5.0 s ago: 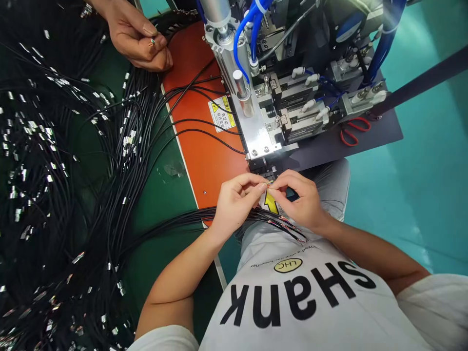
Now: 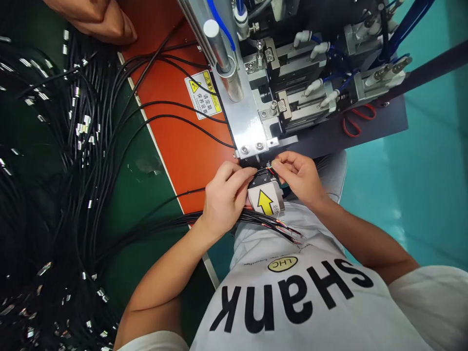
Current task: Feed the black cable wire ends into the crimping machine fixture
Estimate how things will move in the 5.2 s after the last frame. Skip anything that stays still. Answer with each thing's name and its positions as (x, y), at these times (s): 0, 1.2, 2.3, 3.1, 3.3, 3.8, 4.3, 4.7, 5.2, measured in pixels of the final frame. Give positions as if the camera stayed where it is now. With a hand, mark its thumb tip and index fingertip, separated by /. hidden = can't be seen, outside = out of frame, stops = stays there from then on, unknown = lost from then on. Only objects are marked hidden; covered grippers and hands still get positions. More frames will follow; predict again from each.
black cable: (186, 193) (191, 188) (187, 190) (189, 193) (187, 193) (200, 190) (196, 192) (196, 190) (191, 195)

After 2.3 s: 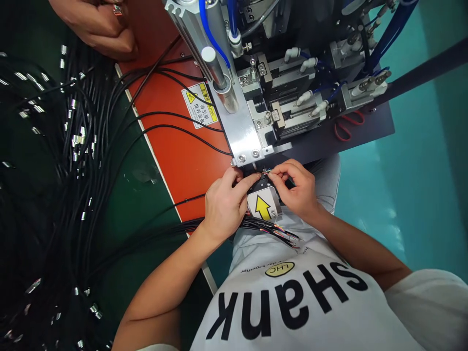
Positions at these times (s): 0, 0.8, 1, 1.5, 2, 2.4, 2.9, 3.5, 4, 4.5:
black cable: (188, 199) (187, 200) (185, 200) (189, 201) (187, 200) (189, 198) (189, 198) (178, 203) (150, 212) (142, 148)
left hand: (246, 186)/(259, 176) (246, 188)/(256, 179) (245, 188)/(255, 180) (245, 185)/(255, 177) (245, 187)/(257, 177) (245, 187)/(255, 179) (251, 189)/(262, 175) (221, 215)/(229, 191) (193, 207)/(193, 182) (102, 178)/(111, 176)
right hand: (273, 176)/(272, 178) (270, 169)/(268, 170) (272, 168)/(271, 170) (275, 165)/(276, 167) (267, 169)/(269, 171) (269, 166)/(272, 173) (276, 170)/(273, 170) (276, 164)/(272, 172) (294, 175)/(289, 177) (280, 207)/(277, 201)

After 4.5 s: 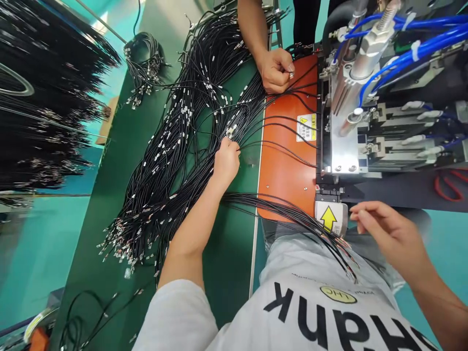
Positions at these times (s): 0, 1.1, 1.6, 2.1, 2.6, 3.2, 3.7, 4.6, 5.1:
black cable: (257, 142) (263, 131) stops
black cable: hidden hidden hidden (250, 189) (258, 193) (267, 182) (281, 180) stops
left hand: (238, 151)/(240, 152) (218, 165)/(219, 165) (227, 156)/(226, 154) (235, 195)/(238, 195) (265, 192)/(262, 193) (328, 203)/(333, 204) (342, 207)/(348, 207) (339, 200)/(339, 200) (343, 200)/(345, 192)

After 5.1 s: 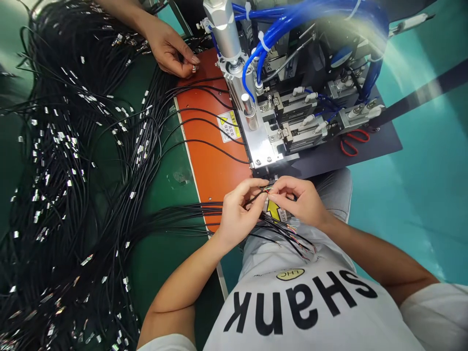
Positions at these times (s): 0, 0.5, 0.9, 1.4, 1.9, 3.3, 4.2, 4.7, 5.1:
left hand: (268, 197)/(269, 186) (264, 186)/(266, 189) (266, 191)/(266, 191) (265, 191)/(266, 192) (263, 192)/(262, 191) (267, 191)/(263, 196) (267, 192)/(263, 197) (270, 192)/(265, 197) (256, 193)/(260, 191)
right hand: (271, 197)/(272, 199) (272, 196)/(272, 199) (273, 195)/(273, 199) (273, 195)/(273, 199) (270, 196)/(270, 201) (267, 193)/(268, 193) (274, 190)/(269, 189) (268, 190)/(269, 193) (280, 178)/(282, 183)

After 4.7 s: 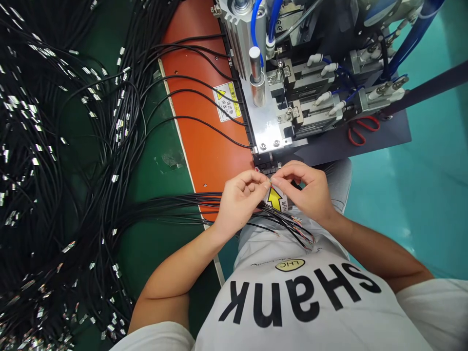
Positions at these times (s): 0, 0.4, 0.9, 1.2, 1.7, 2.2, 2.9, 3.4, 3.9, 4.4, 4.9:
black cable: (199, 194) (198, 191) (203, 182) stops
left hand: (277, 182)/(270, 187) (260, 182)/(264, 180) (261, 175)/(266, 169) (260, 174)/(267, 167) (261, 173)/(268, 167) (259, 174)/(269, 167) (260, 175)/(272, 165) (260, 174)/(273, 166) (262, 175)/(273, 167) (261, 176)/(272, 168) (260, 176)/(268, 169)
right hand: (274, 179)/(275, 183) (288, 166)/(289, 172) (283, 160)/(286, 165) (284, 159)/(286, 164) (284, 160)/(287, 165) (284, 161)/(287, 165) (286, 161)/(287, 164) (288, 169)/(286, 171) (287, 163)/(287, 164) (285, 162)/(286, 164) (292, 165)/(285, 161)

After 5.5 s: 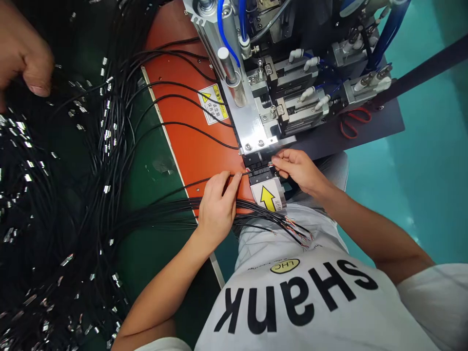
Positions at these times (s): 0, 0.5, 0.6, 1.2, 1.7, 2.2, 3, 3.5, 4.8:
black cable: (192, 184) (191, 184) (187, 180) (174, 150) (165, 123) stops
black cable: hidden hidden hidden hidden (175, 210) (146, 221) (173, 179) (176, 186) (182, 192)
left hand: (235, 194)/(245, 174) (234, 193)/(241, 171) (236, 184)/(240, 163) (140, 176)/(144, 176) (175, 204)/(179, 202) (227, 220)/(236, 214) (260, 199)/(270, 193) (262, 195)/(268, 189) (262, 183)/(266, 184)
right hand: (269, 159)/(276, 166) (290, 162)/(286, 168) (288, 166)/(286, 170) (303, 171)/(301, 172) (292, 190)/(292, 192) (286, 193)/(280, 195) (268, 191)/(266, 194) (281, 186)/(272, 182) (270, 187)/(271, 193)

